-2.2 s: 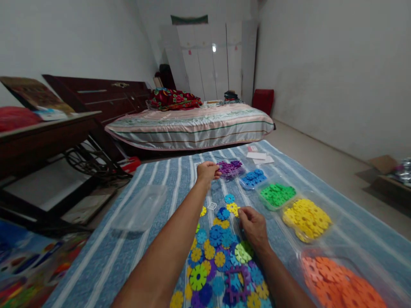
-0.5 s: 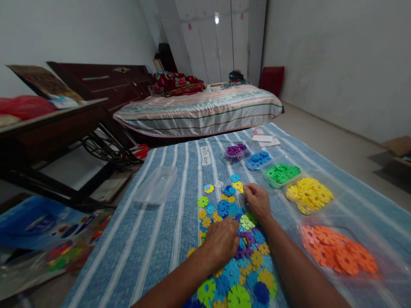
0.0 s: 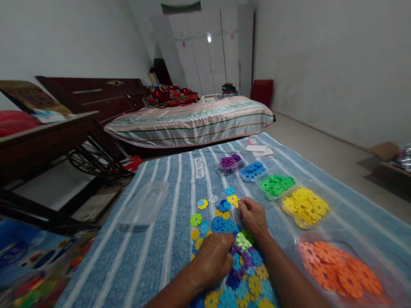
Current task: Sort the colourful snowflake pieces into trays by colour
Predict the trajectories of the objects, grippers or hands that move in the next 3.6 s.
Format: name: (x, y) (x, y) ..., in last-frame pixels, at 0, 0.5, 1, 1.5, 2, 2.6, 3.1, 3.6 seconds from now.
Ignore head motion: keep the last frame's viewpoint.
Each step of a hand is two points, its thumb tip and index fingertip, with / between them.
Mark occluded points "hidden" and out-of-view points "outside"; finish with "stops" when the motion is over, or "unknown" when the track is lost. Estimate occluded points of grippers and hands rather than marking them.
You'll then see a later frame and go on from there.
purple square frame piece: (239, 262) (238, 269) (225, 163) (234, 158) stops
left hand: (226, 259)/(231, 258) (230, 262)/(230, 262) (223, 167)/(221, 168) (233, 163)/(229, 163) (230, 163)/(229, 162) (224, 162)/(228, 161) (223, 160)/(225, 158) (219, 162)/(220, 164)

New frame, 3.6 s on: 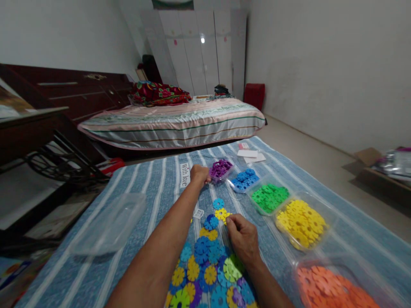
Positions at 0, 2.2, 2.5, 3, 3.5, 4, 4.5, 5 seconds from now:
large lime green snowflake piece: (180, 299) (180, 299) (180, 299) (180, 299) (180, 299) (192, 298) hidden hidden
left hand: (208, 170)/(209, 173) (214, 170)/(207, 173) (214, 170)/(212, 174) (209, 184)/(208, 187) (179, 271)/(181, 271) (200, 303)/(195, 276) (180, 297)/(190, 281) outside/(200, 295)
right hand: (229, 220)/(225, 226) (230, 220)/(227, 227) (230, 220)/(227, 226) (232, 220)/(230, 225) (234, 223)/(233, 228) (234, 225)/(234, 228) (235, 226)/(236, 229) (235, 228)/(236, 233)

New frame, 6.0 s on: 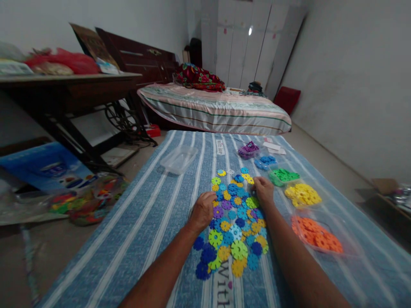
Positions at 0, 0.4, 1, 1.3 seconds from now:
left hand: (210, 202)/(218, 200) (208, 203)/(215, 199) (214, 202)/(218, 199) (223, 207)/(225, 201)

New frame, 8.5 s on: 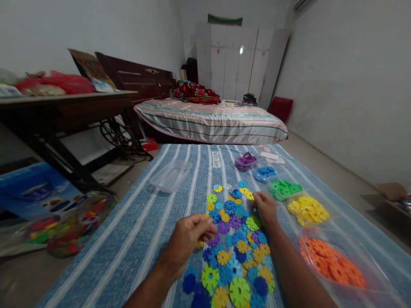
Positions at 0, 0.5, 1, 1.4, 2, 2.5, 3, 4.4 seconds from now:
left hand: (215, 223)/(215, 233) (182, 193)/(183, 200) (187, 192)/(186, 199) stops
right hand: (254, 193)/(252, 199) (253, 193)/(252, 199) (252, 193)/(253, 199) (253, 194)/(253, 200) (233, 211)/(227, 203) (231, 217)/(227, 211) (231, 211)/(229, 212) (241, 197)/(241, 195)

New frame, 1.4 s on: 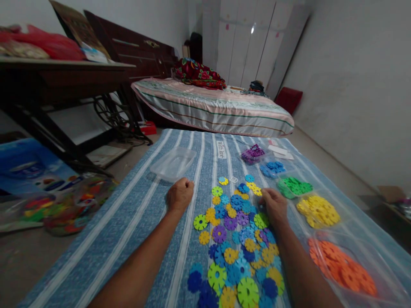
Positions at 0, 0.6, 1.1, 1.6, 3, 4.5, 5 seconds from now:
right hand: (261, 190)/(260, 195) (239, 205)/(233, 197) (237, 211)/(231, 205) (237, 205)/(234, 206) (249, 192)/(248, 189) (246, 193)/(245, 188) (242, 193)/(244, 194)

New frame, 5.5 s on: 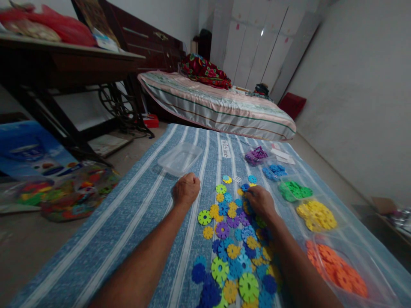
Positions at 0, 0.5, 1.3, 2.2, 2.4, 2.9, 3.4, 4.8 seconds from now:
small yellow snowflake piece: (227, 180) (227, 180) (226, 180) (223, 181) (222, 180) (241, 165) (255, 150) (256, 179)
right hand: (248, 193)/(246, 192) (247, 185)/(244, 187) (224, 183)/(229, 182) (225, 183)/(226, 186) (226, 181)/(226, 185) (246, 164)/(241, 167) (255, 169)/(251, 169) (254, 177)/(251, 177)

